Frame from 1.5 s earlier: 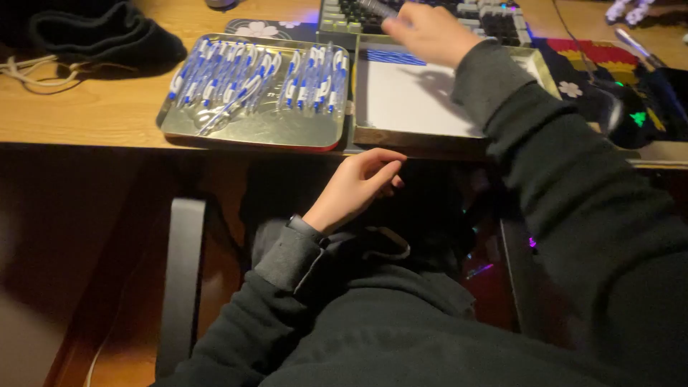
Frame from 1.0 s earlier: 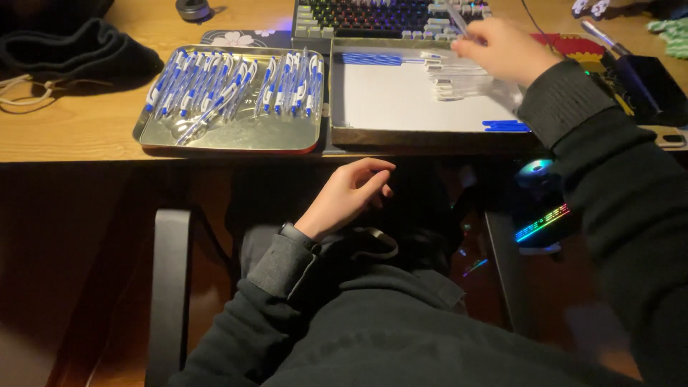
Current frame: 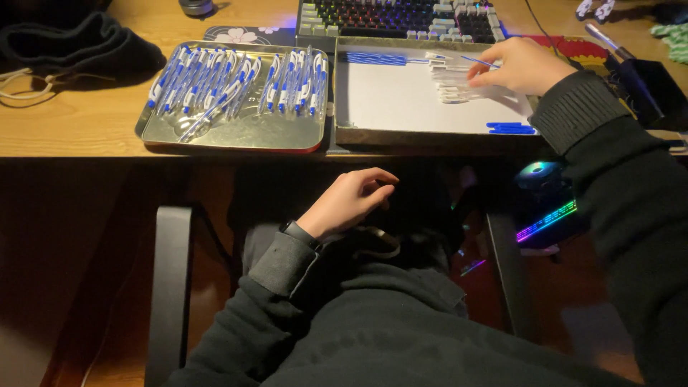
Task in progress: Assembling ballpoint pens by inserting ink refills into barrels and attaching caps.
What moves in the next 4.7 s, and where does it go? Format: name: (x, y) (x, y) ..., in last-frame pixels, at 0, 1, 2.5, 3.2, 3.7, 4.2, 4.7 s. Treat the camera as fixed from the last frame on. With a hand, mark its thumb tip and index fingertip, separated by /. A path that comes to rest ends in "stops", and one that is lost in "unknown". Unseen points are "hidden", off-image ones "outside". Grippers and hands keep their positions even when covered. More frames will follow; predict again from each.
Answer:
blue ink refill: (495, 66) (523, 39) (492, 108) (494, 108) (472, 93) (431, 97) (421, 107)
clear pen barrel with white clip: (220, 104) (220, 104) hidden hidden (415, 116) (392, 124) (380, 117)
blue pen plunger cap: hidden hidden hidden hidden hidden (406, 103) (389, 97)
left hand: (392, 190)/(398, 185) (394, 187)/(399, 189) (262, 100)/(255, 89) (222, 24)/(236, 23) (376, 144)/(384, 111) (381, 139)/(387, 130) (369, 130)/(369, 121)
right hand: (473, 82)/(474, 83) (503, 47)/(494, 55) (483, 84)/(450, 103) (485, 84)/(453, 102) (436, 89)/(425, 93) (409, 98)/(387, 97) (414, 93)/(390, 96)

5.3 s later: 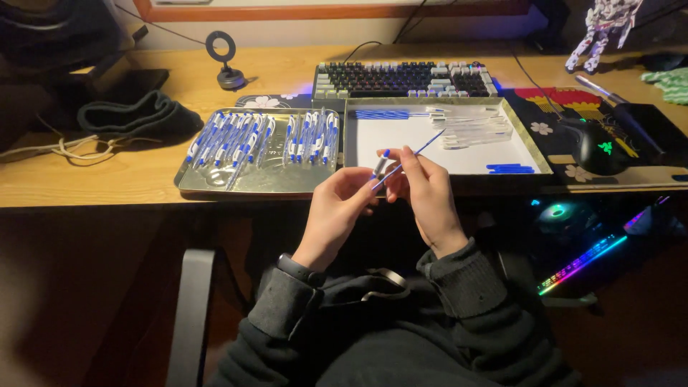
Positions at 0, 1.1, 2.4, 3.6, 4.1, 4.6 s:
blue ink refill: (409, 159) (412, 156) (411, 155) (414, 150) (405, 159) (466, 137)
clear pen barrel with white clip: (382, 169) (369, 165) (354, 188) (363, 188) (371, 179) (394, 192)
blue pen plunger cap: (386, 154) (377, 148) (365, 142) (347, 147) (376, 159) (417, 149)
left hand: (379, 181)/(373, 173) (369, 174)/(365, 163) (354, 166)/(356, 159) (365, 172)/(363, 161) (379, 188)/(373, 176) (394, 204)/(400, 193)
right hand: (404, 148)/(382, 153) (410, 144)/(387, 149) (402, 147)/(384, 153) (400, 149)/(385, 164) (371, 164)/(373, 157) (426, 134)/(416, 133)

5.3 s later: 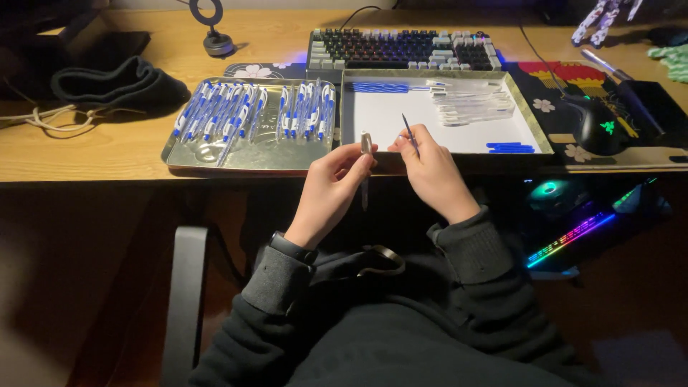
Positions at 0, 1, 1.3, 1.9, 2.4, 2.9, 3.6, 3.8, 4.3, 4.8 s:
blue ink refill: (412, 138) (361, 124) (405, 102) (463, 93) (470, 94) (468, 102) (472, 95) (471, 94) (480, 89) (479, 119)
clear pen barrel with white clip: (365, 170) (349, 160) (348, 161) (358, 167) (355, 166) (358, 167) (360, 172) stops
clear pen barrel with white clip: hidden hidden hidden hidden hidden hidden (470, 116) (470, 116) (470, 116) (470, 141)
left hand: (373, 157)/(379, 145) (356, 145)/(360, 134) (351, 148)/(359, 140) (361, 154)/(367, 145) (357, 152)/(366, 144) (361, 154)/(369, 146) (364, 158)/(371, 151) (365, 157)/(372, 152) stops
right hand: (400, 137)/(399, 145) (355, 134)/(352, 138) (389, 104)/(388, 113) (465, 109)/(465, 114) (469, 115)/(471, 116) (470, 122)/(474, 123) (471, 116)/(473, 118) (469, 115)/(474, 116) (475, 100)/(476, 105) (467, 142)/(463, 139)

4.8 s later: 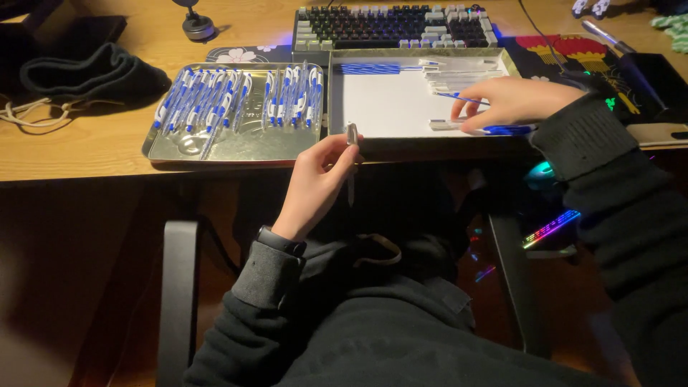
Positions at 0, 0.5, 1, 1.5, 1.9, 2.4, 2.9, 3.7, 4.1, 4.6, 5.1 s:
blue ink refill: (473, 101) (451, 109) (470, 112) (476, 108) (462, 82) (467, 79) (462, 66) (465, 59) (474, 69) (476, 91) (478, 90)
clear pen barrel with white clip: (464, 125) (460, 131) (470, 134) (472, 133) (464, 90) (465, 90) (456, 91) (462, 95) stops
right hand: (461, 127)/(457, 123) (442, 142)/(445, 132) (467, 135)/(464, 136) (466, 133)/(466, 133) (459, 93)/(459, 95) (463, 87)/(467, 81) (455, 86)/(458, 82) (455, 80)/(459, 74) (475, 76)/(465, 88) (481, 93)/(470, 105) (478, 97)/(483, 103)

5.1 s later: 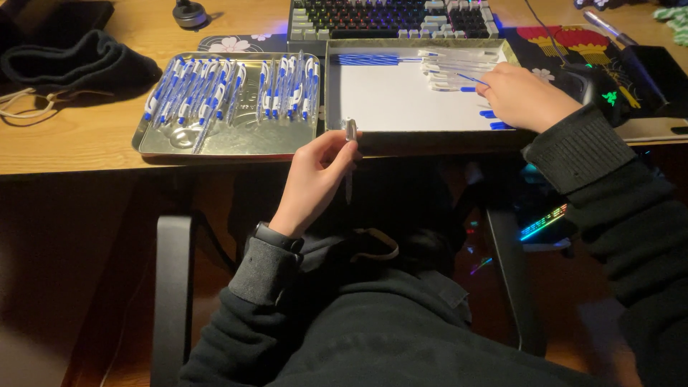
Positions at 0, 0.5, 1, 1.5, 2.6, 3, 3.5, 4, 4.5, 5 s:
blue ink refill: (479, 82) (476, 103) (477, 96) (471, 83) (400, 160) (465, 94) (448, 28) (469, 57) (483, 76) (489, 35)
clear pen barrel with white clip: (349, 160) (350, 161) (350, 161) (349, 161) (369, 159) (404, 121) (404, 52) (483, 14) (504, 108) (478, 33)
blue pen plunger cap: (471, 89) (474, 116) stops
blue ink refill: hidden hidden hidden hidden hidden hidden (386, 119) (379, 93) stops
left hand: (354, 145)/(364, 141) (356, 145)/(366, 141) (355, 146)/(365, 142) (355, 146)/(364, 140) (355, 134)/(348, 103) (346, 129)/(352, 119) (377, 150)/(389, 151) (370, 146)/(381, 146) stops
right hand: (479, 89)/(484, 95) (473, 104)/(477, 103) (469, 101)/(472, 109) (465, 90)/(483, 107) (379, 178)/(368, 144) (414, 122)/(413, 106) (397, 48)/(398, 51) outside (468, 97)/(468, 95) (479, 46)/(472, 46)

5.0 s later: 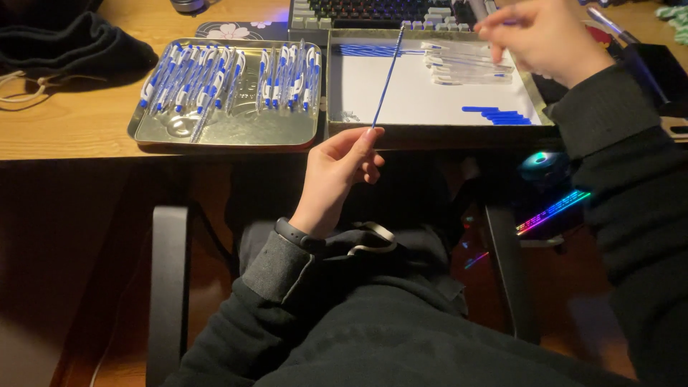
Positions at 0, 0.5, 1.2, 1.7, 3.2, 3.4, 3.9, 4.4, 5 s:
blue ink refill: (497, 24) (479, 44) (493, 60) (493, 59) (359, 89) (369, 45) (371, 55) hidden hidden
clear pen barrel with white clip: (486, 22) (496, 64) (510, 95) (510, 97) hidden hidden hidden hidden hidden
blue ink refill: (388, 77) (389, 79) (389, 80) (389, 81) (335, 64) (341, 64) (362, 56) (352, 54) (349, 56)
left hand: (373, 134)/(384, 134) (373, 135)/(384, 134) (371, 133)/(382, 135) (371, 134)/(382, 134) (333, 118)/(343, 117) (339, 119)/(348, 118) (355, 131)/(372, 134) (351, 131)/(369, 132) (349, 131)/(367, 134)
right hand: (486, 35)/(480, 35) (482, 63)/(484, 46) (481, 86)/(488, 84) (479, 88)/(488, 82) (351, 104)/(358, 110) (345, 63)/(347, 84) (367, 72)/(367, 70) (363, 62)/(365, 64) (363, 54)/(364, 56)

